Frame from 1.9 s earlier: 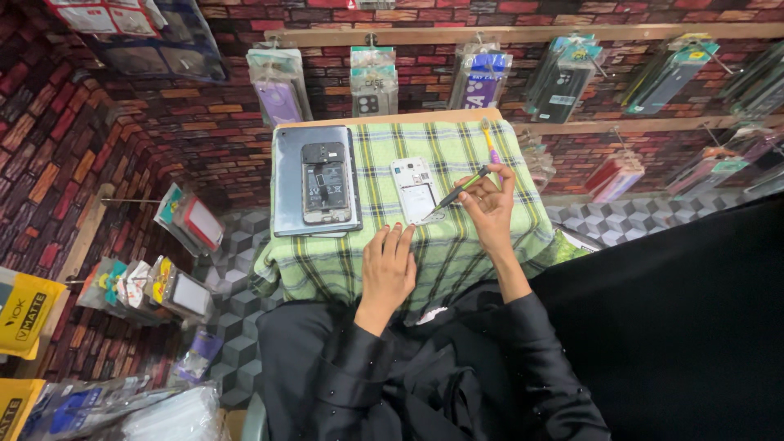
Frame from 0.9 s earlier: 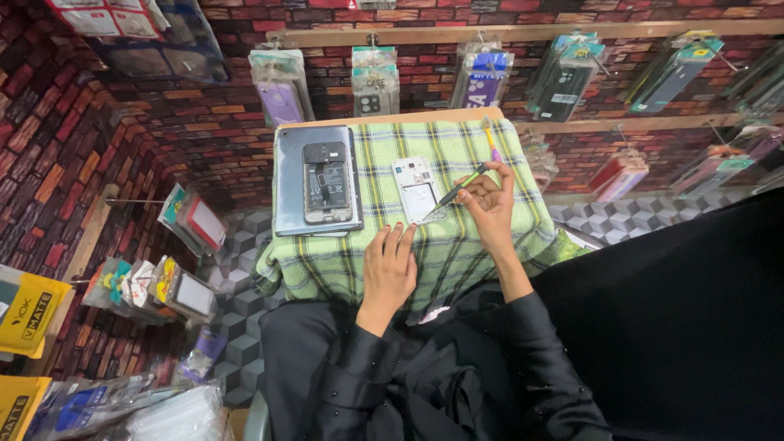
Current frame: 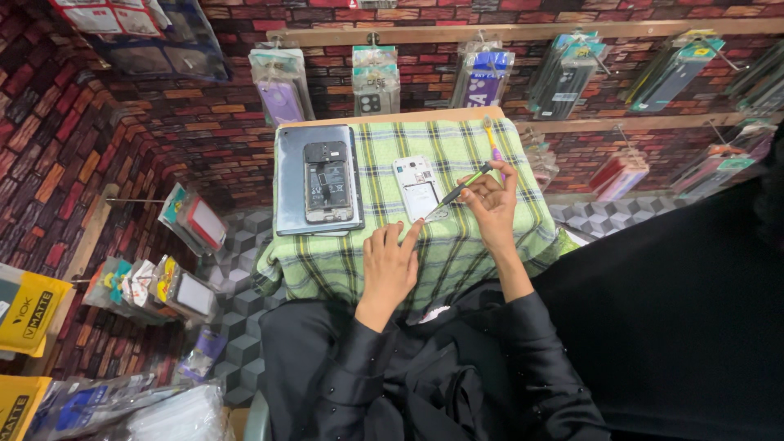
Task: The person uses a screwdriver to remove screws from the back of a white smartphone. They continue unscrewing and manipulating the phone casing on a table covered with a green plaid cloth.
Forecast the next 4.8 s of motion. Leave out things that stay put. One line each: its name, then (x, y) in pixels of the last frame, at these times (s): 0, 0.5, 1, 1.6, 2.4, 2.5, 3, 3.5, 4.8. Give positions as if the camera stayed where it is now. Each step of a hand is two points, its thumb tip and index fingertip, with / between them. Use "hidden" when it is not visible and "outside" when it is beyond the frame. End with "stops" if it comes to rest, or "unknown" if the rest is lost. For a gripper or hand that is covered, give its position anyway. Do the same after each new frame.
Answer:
green and black screwdriver: (458, 190) (460, 189) (460, 189) (462, 188) (461, 188) (460, 188) (454, 194) (444, 190) (431, 192)
left hand: (414, 254)/(419, 219) (414, 256)/(419, 219) (414, 254)/(419, 219) (413, 254)/(421, 219) (413, 254)/(421, 217) (413, 255)/(419, 217) (414, 256)/(409, 215) (400, 265)/(407, 220) (392, 264)/(407, 221)
right hand: (464, 191)/(488, 163) (464, 191)/(489, 163) (464, 190)/(489, 164) (465, 191)/(490, 164) (462, 191)/(488, 163) (462, 191)/(488, 163) (452, 196)/(479, 168) (436, 194)/(460, 168) (423, 202)/(441, 176)

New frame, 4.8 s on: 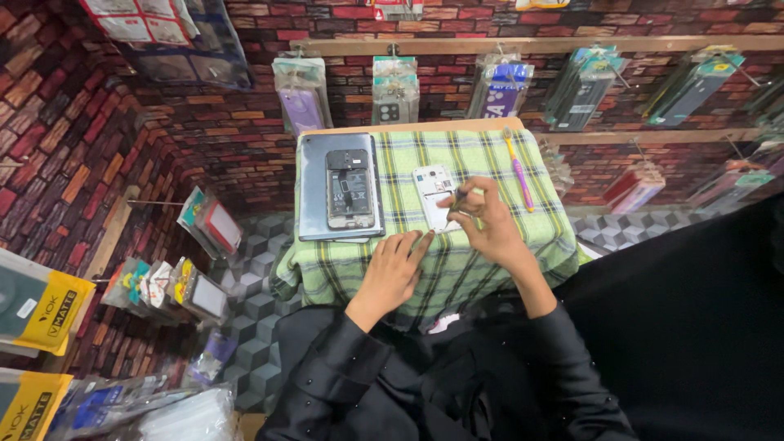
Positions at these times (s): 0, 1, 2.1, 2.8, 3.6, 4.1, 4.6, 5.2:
green and black screwdriver: (456, 203) (470, 207) (513, 180) (491, 187) (473, 196) stops
right hand: (448, 213)/(467, 188) (454, 214)/(488, 186) (503, 185)/(549, 163) (483, 196)/(519, 166) (464, 207)/(496, 173) stops

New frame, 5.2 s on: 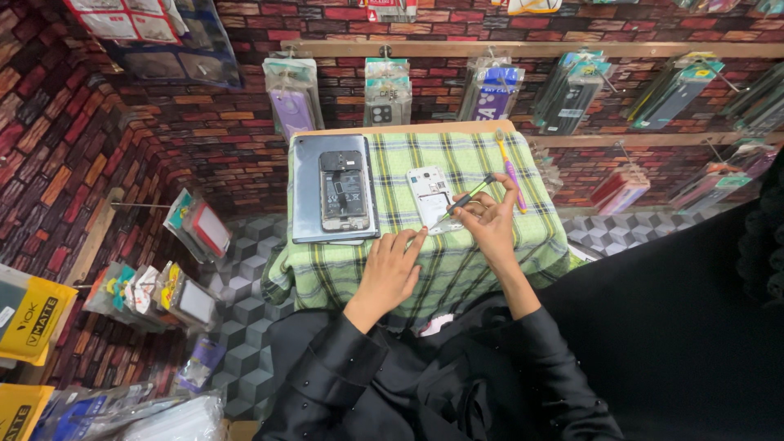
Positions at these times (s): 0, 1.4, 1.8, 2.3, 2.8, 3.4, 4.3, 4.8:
green and black screwdriver: (466, 198) (434, 205) (444, 201) (443, 202) (435, 204) (408, 224) (435, 204) (455, 194)
left hand: (418, 270)/(423, 229) (416, 270)/(425, 229) (410, 272)/(426, 229) (411, 271)/(424, 230) (407, 271)/(423, 230) (410, 276)/(414, 254) (408, 274)/(425, 234) (411, 274)/(425, 234)
right hand: (457, 210)/(490, 176) (432, 212)/(444, 186) (433, 207)/(462, 178) (437, 202)/(457, 175) (434, 203)/(447, 180) (408, 219)/(402, 210) (438, 207)/(437, 181) (445, 206)/(472, 166)

